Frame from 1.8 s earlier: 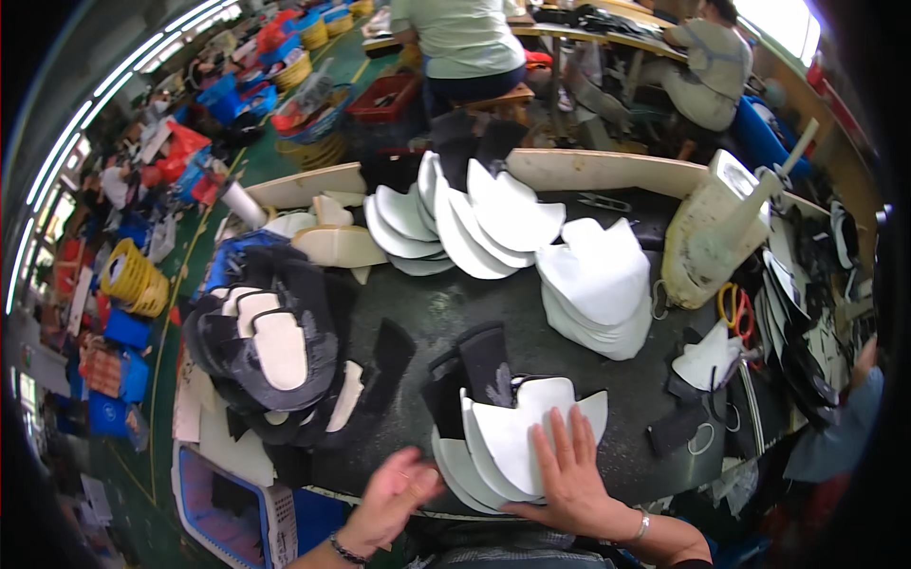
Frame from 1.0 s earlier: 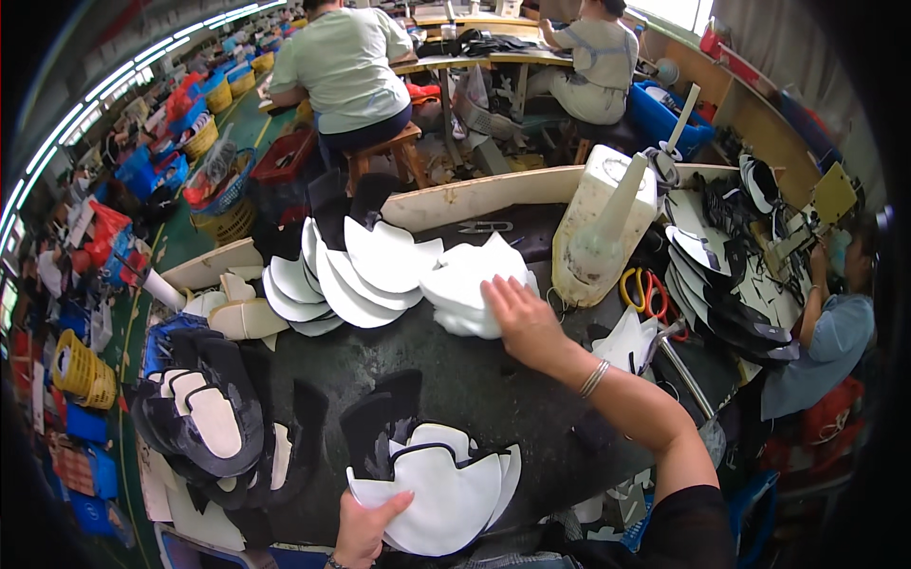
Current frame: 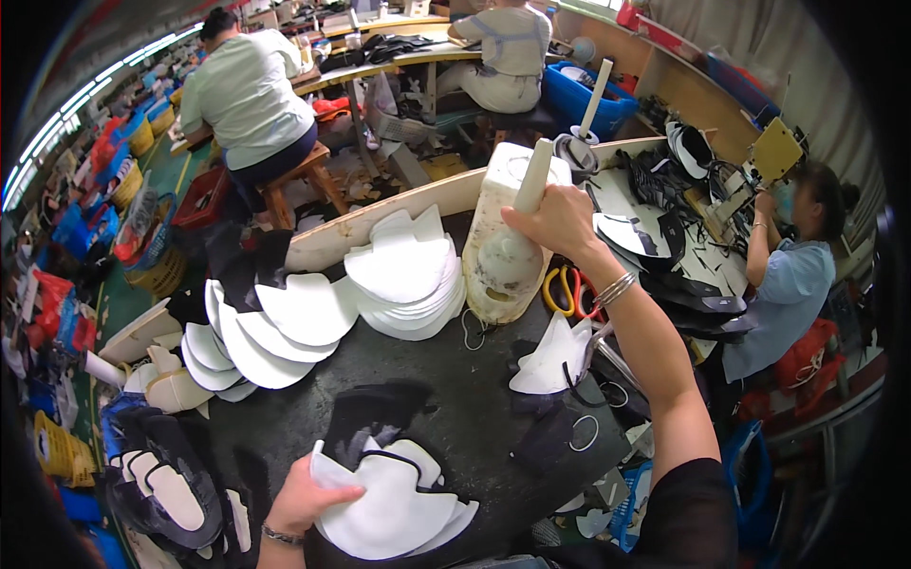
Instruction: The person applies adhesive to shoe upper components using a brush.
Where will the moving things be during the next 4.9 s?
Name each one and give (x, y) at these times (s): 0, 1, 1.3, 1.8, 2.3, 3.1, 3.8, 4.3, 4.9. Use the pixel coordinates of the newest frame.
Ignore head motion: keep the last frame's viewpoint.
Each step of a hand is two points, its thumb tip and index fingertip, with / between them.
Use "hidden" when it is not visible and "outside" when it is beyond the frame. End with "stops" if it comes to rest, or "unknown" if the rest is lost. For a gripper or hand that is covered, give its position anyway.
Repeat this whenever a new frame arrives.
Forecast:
funnel-shaped glue pot lid: (512, 242) (582, 260) stops
green glue brush: hidden (509, 252) (531, 289) (586, 322) (568, 447) (603, 401) (655, 398) (545, 346) (511, 299)
stack of black-and-white shoe uppers: (384, 491) (374, 474) stops
left hand: (361, 494)/(349, 474) (352, 480)/(290, 415) (483, 534)/(483, 502) (517, 521)/(525, 495) (512, 499)/(520, 473) (553, 481)/(565, 456) (486, 540)/(480, 495) (238, 375)/(197, 372) (238, 335)/(224, 330)
right hand: (506, 223)/(531, 201) (517, 248)/(528, 248) (535, 290)/(539, 281) (610, 306)/(601, 306) (569, 447)/(577, 429) (606, 401)/(609, 393) (668, 387)/(671, 386) (550, 347)/(554, 327) (334, 350)/(302, 305)

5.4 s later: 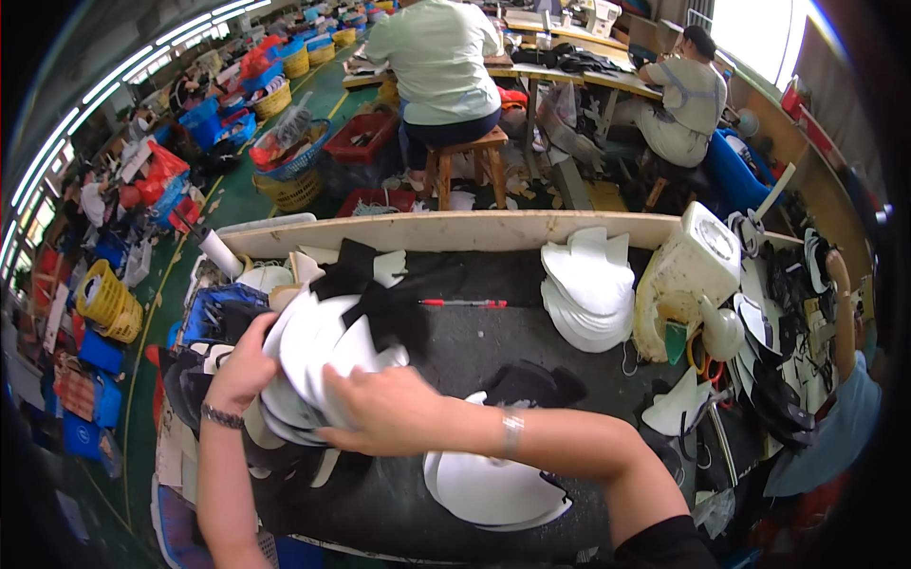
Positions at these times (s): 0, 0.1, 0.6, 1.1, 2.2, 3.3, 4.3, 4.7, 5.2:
green glue brush: (675, 339) (675, 339) (675, 339) (687, 324) (567, 544) (633, 409) (536, 493) (548, 448) (525, 417)
fanned stack of black-and-white shoe uppers: (325, 358) (333, 372) (359, 385) stops
left hand: (294, 352)/(283, 310) (257, 369)/(244, 317) (470, 506)/(510, 481) (444, 509)/(490, 503) (454, 536)/(481, 527) (440, 531)/(475, 526) (448, 544)/(464, 511) (432, 533)/(466, 511) (433, 524)/(464, 513)
right hand: (331, 433)/(331, 369) (324, 419)/(328, 381) (659, 368)/(692, 323) (678, 326)/(686, 319) (573, 549)/(563, 539) (643, 426)/(627, 423) (546, 503)/(534, 488) (550, 454)/(543, 442) (537, 422)/(512, 421)

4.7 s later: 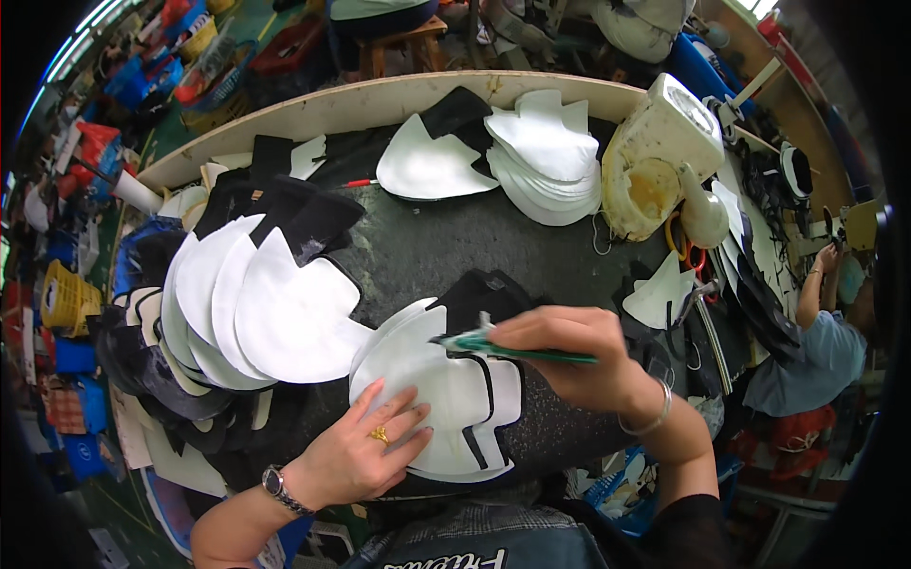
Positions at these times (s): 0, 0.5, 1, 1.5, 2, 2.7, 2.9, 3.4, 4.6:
green glue brush: (510, 350) (475, 313) (507, 318) (558, 342) (559, 285) (559, 451) (673, 305) (660, 204) (501, 315)
black-and-white shoe upper: (436, 393) (436, 393) (436, 393) (436, 393) (436, 393) (434, 386) (327, 175) (315, 161) (315, 161)
left hand: (395, 466)/(427, 437) (393, 455)/(425, 439) (395, 452)/(425, 441) (403, 450)/(420, 437) (395, 447)/(423, 435) (370, 428)/(412, 411) (266, 254)/(287, 200) (428, 496)/(441, 449) (427, 466)/(438, 449)
right hand: (515, 357)/(503, 342) (494, 317)/(461, 317) (529, 311)/(509, 321) (574, 339)/(559, 341) (567, 290)/(546, 289) (566, 461)/(551, 447) (690, 298)/(688, 281) (661, 199)/(669, 185) (527, 353)/(512, 318)

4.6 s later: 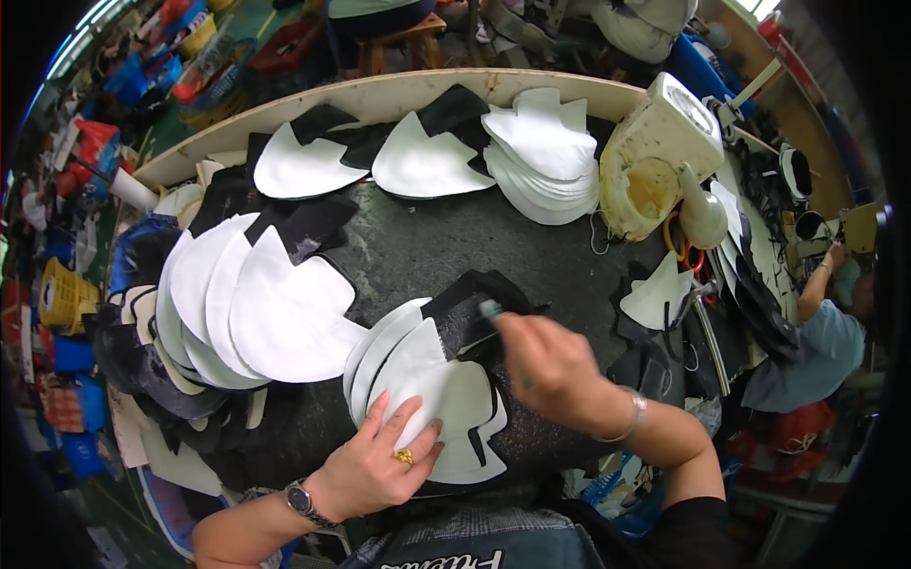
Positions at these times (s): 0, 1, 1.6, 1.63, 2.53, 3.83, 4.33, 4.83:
green glue brush: (494, 314) (600, 229) (647, 238) (633, 251) (461, 381) (494, 323) (473, 326) (655, 193)
black-and-white shoe upper: (434, 395) (440, 407) (221, 179) stops
black-and-white shoe upper: hidden hidden (441, 397) (441, 397) (441, 397) (441, 397) (441, 397) (127, 189)
left hand: (420, 465)/(431, 448) (387, 456)/(425, 446) (409, 478)/(440, 430) (413, 479)/(443, 438) (422, 466)/(445, 445) (398, 463)/(427, 451) (396, 454)/(428, 447) (120, 258)/(121, 214)
right hand: (520, 352)/(504, 317) (626, 257)/(617, 232) (652, 227)/(645, 220) (637, 245)/(630, 234) (482, 388)/(470, 361) (544, 326)/(496, 325) (510, 321)/(473, 314) (658, 188)/(661, 179)

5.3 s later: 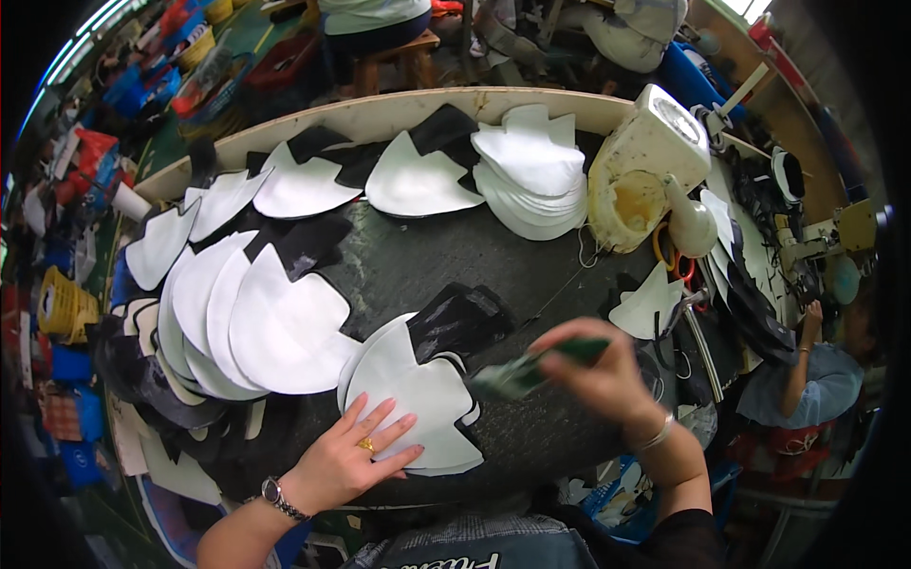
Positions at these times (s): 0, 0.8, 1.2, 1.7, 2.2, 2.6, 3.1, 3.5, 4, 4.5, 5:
green glue brush: (535, 368) (437, 359) (438, 337) (445, 332) (668, 192) (673, 223) (479, 384) (477, 409) (644, 212) (505, 327) (439, 371)
black-and-white shoe upper: (408, 397) (408, 397) (408, 397) (408, 397) (351, 334) (412, 157) stops
left hand: (402, 477)/(419, 449) (405, 464)/(425, 449) (404, 463)/(418, 449) (397, 459)/(415, 448) (282, 373)/(306, 345) (387, 263)/(354, 190) (401, 478)/(418, 444) (402, 461)/(417, 440) (392, 444)/(424, 436) (403, 460)/(431, 446) (406, 462)/(434, 445)
right hand: (550, 352)/(549, 337) (466, 363)/(444, 335) (470, 348)/(430, 329) (477, 323)/(447, 334) (656, 196)/(654, 181) (668, 219)/(670, 212) (495, 398)/(478, 382) (480, 412)/(474, 399) (649, 205)/(655, 198) (506, 327)/(512, 306) (462, 370)/(452, 351)

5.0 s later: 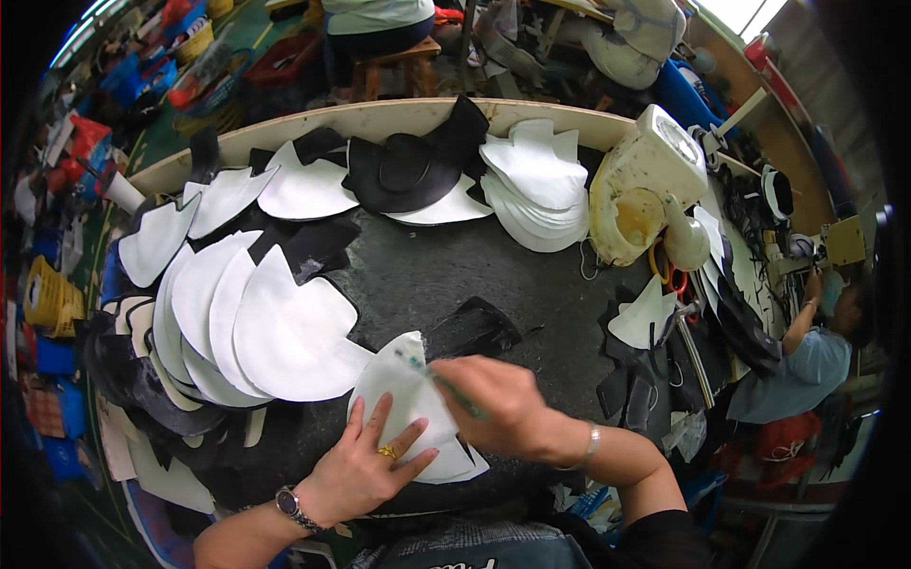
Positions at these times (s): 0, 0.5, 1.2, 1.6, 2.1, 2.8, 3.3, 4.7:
green glue brush: (438, 380) (422, 366) (642, 230) (526, 386) (526, 446) (574, 291) (549, 312) (665, 217)
black-and-white shoe upper: (406, 398) (406, 398) (402, 169) (420, 188) stops
black-and-white shoe upper: hidden hidden (416, 409) (416, 409) (416, 409) (416, 409) (416, 409) (401, 339)
left hand: (402, 471)/(429, 454) (401, 468)/(425, 452) (314, 250)/(388, 199) (407, 488)/(414, 441) (403, 472)/(419, 452) (402, 473)/(425, 455) (396, 472)/(423, 458) (317, 375)/(355, 356)
right hand: (460, 379)/(452, 360) (440, 366)/(433, 346) (635, 227)/(638, 221) (530, 384)/(527, 367) (524, 450)/(507, 434) (571, 292)/(574, 281) (561, 309)/(550, 300) (650, 220)/(655, 201)

